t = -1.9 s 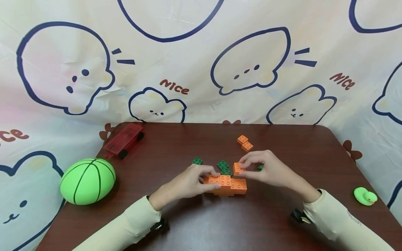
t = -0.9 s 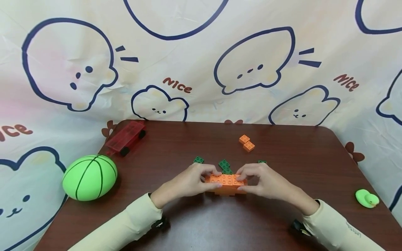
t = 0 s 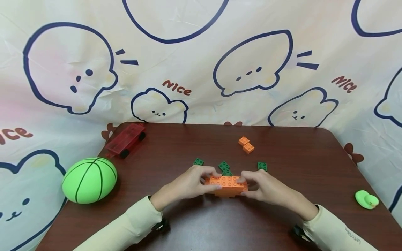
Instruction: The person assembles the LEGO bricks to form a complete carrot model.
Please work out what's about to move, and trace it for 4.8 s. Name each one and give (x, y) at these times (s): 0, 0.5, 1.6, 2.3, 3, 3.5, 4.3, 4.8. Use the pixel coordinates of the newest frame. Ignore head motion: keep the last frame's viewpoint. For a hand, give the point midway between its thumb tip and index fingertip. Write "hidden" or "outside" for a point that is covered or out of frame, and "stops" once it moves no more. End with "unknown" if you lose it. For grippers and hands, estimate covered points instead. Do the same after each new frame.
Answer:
orange square LEGO brick: (244, 142) (244, 142) (244, 142) (244, 142) (233, 146) (221, 152) (217, 172) (220, 178)
left hand: (217, 184) (217, 184) (218, 180) (230, 139) (228, 149) (218, 155) (215, 174) (218, 182)

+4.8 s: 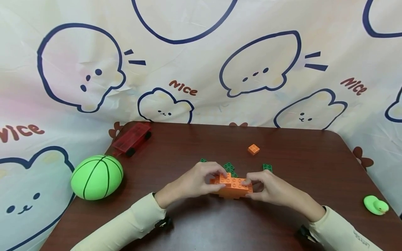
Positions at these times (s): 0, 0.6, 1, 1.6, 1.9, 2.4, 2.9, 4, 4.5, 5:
right hand: (243, 194) (242, 193) (242, 193) (242, 192) (242, 192) (242, 193) (241, 193) (252, 150) (249, 152) (250, 152)

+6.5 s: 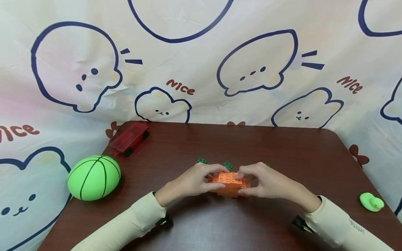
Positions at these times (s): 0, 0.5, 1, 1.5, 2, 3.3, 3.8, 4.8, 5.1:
green square LEGO brick: (267, 165) (267, 165) (267, 165) (267, 165) (267, 165) (250, 172) (242, 176) stops
right hand: (234, 188) (236, 189) (235, 189) (235, 189) (243, 178) (246, 178) (238, 184) (236, 186) (235, 187)

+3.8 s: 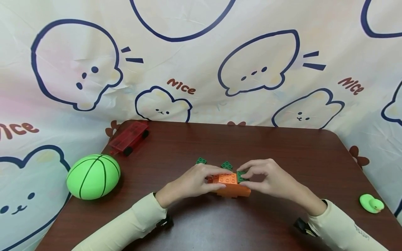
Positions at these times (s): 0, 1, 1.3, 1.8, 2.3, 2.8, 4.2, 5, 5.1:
green square LEGO brick: (201, 161) (201, 161) (201, 161) (201, 161) (198, 165) (205, 160) (219, 177) stops
left hand: (225, 180) (225, 181) (224, 178) (199, 162) (198, 169) (203, 161) (219, 182) stops
right hand: (238, 184) (236, 187) (235, 187) (235, 186) (235, 187) (235, 186) (234, 187) (235, 167) (232, 166)

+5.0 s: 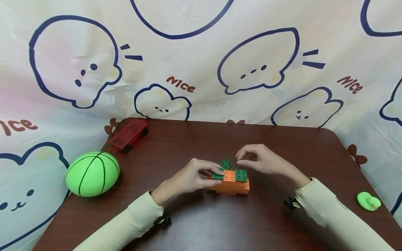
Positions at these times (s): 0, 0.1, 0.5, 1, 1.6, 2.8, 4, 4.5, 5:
green square LEGO brick: (241, 176) (241, 176) (241, 176) (241, 175) (241, 184) stops
green square LEGO brick: (218, 175) (218, 175) (218, 175) (218, 175) (217, 182) (218, 183) stops
green square LEGO brick: (226, 165) (226, 165) (226, 165) (232, 164) (232, 169) (230, 181) stops
green square LEGO brick: hidden hidden hidden hidden (228, 174) (228, 174) (228, 174) (230, 173) (238, 165)
left hand: (218, 180) (219, 180) (218, 180) (219, 181) (217, 188) (220, 185) stops
right hand: (233, 165) (230, 164) (222, 166) (227, 166) (228, 173) (228, 188) (233, 172) (225, 176) (231, 166)

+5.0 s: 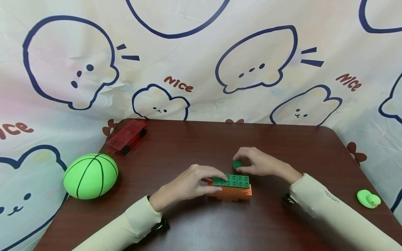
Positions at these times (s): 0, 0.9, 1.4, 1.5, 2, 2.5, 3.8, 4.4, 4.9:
orange LEGO carrot assembly: (230, 190) (229, 180) (229, 181) (230, 181) (230, 181) (230, 181) (227, 181) stops
green square LEGO brick: (219, 181) (219, 172) (219, 173) (220, 173) (220, 173) hidden (219, 170) (219, 170) hidden
green square LEGO brick: (231, 181) (231, 171) (231, 173) (231, 173) (231, 173) hidden hidden hidden hidden
green square LEGO brick: (237, 165) (248, 170) (249, 170) (249, 170) (248, 171) (248, 171) (243, 175) stops
green square LEGO brick: hidden hidden hidden hidden hidden hidden (190, 178) (206, 163) (213, 168)
left hand: (221, 186) (224, 175) (226, 177) (226, 177) (225, 177) (225, 176) (190, 180) (207, 166) (213, 172)
right hand: (231, 166) (241, 173) (241, 175) (242, 176) (242, 176) (241, 177) (225, 178) stops

